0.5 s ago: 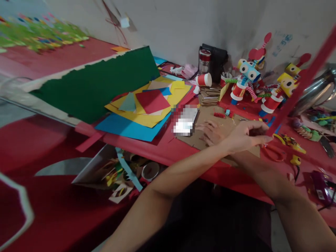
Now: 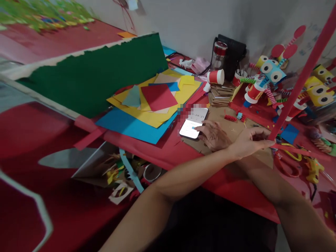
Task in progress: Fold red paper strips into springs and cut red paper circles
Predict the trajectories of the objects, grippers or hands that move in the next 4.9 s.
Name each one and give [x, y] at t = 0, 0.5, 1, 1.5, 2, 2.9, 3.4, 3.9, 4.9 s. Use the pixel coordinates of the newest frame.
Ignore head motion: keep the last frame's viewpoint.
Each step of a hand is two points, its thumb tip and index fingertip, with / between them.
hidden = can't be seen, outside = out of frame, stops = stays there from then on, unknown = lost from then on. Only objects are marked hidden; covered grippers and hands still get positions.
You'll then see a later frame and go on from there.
joined pair of red paper strips: [272, 141] [264, 123] [257, 122] [255, 123] [256, 124] [259, 126] [257, 128] [253, 126] [248, 126]
left hand: [285, 144]/[272, 143] [274, 122]/[263, 125] [266, 122]/[259, 125] [261, 121]/[255, 127] [262, 125]/[257, 125] [252, 130]/[252, 124] [259, 129]/[253, 125] [255, 127]/[250, 124] [252, 124]/[245, 125]
right hand: [198, 136]/[194, 132] [237, 119]/[232, 124] [259, 127]/[257, 127] [258, 126]/[256, 129] [259, 125]/[257, 129] [258, 127]/[258, 131] [255, 128]/[253, 129] [251, 129]/[249, 125] [251, 128]/[250, 129]

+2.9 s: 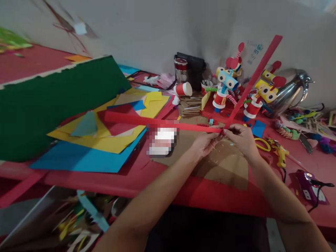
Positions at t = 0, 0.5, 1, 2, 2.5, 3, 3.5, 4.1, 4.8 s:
joined pair of red paper strips: [225, 129] [224, 131] [220, 130] [216, 130] stops
left hand: [221, 133]/[219, 128] [225, 132]/[220, 129] [222, 130]/[218, 128] [219, 128]/[213, 130] [217, 128]/[213, 130] [222, 129]/[219, 130] stops
right hand: [222, 130]/[224, 134] [221, 131]/[222, 132] [219, 133]/[218, 130] [218, 132]/[219, 132] [217, 132]/[218, 133] [220, 132]/[220, 133] stops

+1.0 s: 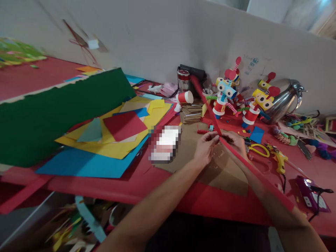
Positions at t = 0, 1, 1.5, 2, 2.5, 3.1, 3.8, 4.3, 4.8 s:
left hand: [221, 136]/[217, 134] [218, 134]/[213, 136] [217, 134]/[213, 136] [221, 135]/[219, 136] [220, 133]/[218, 136] [221, 133]/[218, 137] [221, 134]/[218, 138] [228, 140]/[227, 141] [229, 138]/[229, 141]

